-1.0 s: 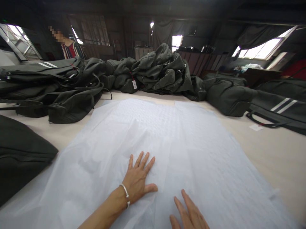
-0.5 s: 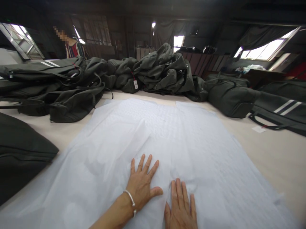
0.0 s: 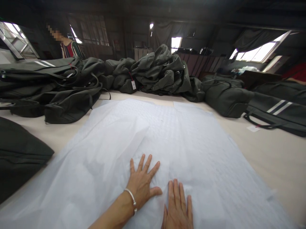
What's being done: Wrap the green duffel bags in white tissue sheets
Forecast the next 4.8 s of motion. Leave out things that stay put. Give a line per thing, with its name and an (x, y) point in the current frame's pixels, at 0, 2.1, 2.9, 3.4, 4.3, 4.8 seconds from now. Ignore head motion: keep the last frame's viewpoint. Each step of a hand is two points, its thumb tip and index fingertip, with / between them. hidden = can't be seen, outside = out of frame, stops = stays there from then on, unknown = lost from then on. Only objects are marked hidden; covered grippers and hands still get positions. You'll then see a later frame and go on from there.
translucent white wrapping sheet: (129, 162) (149, 166) (137, 175) (133, 174) (124, 165) (126, 166)
piece of clear tape: hidden hidden hidden outside (159, 147) (164, 151)
left hand: (159, 189)/(159, 163) (165, 177)/(164, 163) (159, 181)/(159, 161) (159, 183)/(159, 163) (167, 194)/(161, 165) (167, 193)/(161, 164)

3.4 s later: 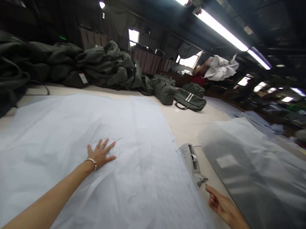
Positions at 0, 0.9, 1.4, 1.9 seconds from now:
translucent white wrapping sheet: (93, 156) (84, 153) (87, 153) (84, 158)
piece of clear tape: (170, 157) (112, 129) (116, 130) (116, 130)

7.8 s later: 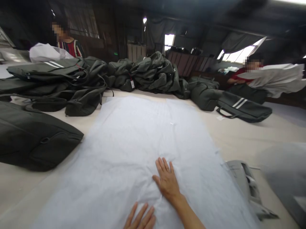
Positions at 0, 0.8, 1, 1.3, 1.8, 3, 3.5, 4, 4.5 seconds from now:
translucent white wrapping sheet: (136, 159) (139, 165) (141, 166) (144, 170) (141, 173) (139, 164) (142, 166) (138, 164) (130, 184)
piece of clear tape: hidden hidden (266, 206) (281, 219) hidden (175, 139) (178, 144) hidden hidden

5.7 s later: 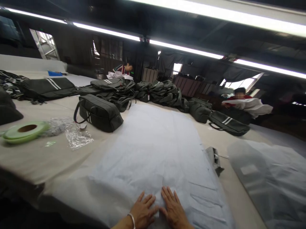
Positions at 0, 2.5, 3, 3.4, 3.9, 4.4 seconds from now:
translucent white wrapping sheet: (148, 159) hidden (154, 151) (155, 153) (153, 150) (151, 149)
piece of clear tape: hidden (220, 166) (224, 174) (194, 162) (164, 150) (169, 136)
right hand: (160, 208)/(160, 191) (220, 163)/(220, 166) (224, 170)/(226, 173) unknown

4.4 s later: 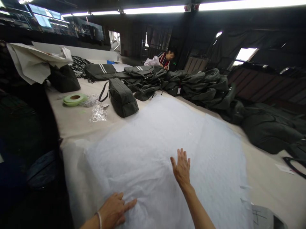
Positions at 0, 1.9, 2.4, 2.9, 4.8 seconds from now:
translucent white wrapping sheet: (153, 153) (157, 163) (153, 160) (152, 162) (139, 131)
left hand: (122, 221)/(136, 202) (130, 214)/(131, 219) (130, 219)/(130, 222) (131, 219)/(129, 224) unknown

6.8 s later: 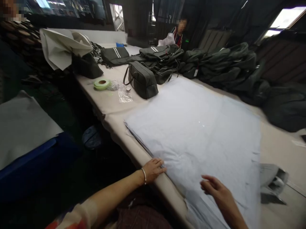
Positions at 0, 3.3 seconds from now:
translucent white wrapping sheet: (179, 130) (163, 78)
left hand: (161, 174)/(167, 170) (143, 57)/(142, 59)

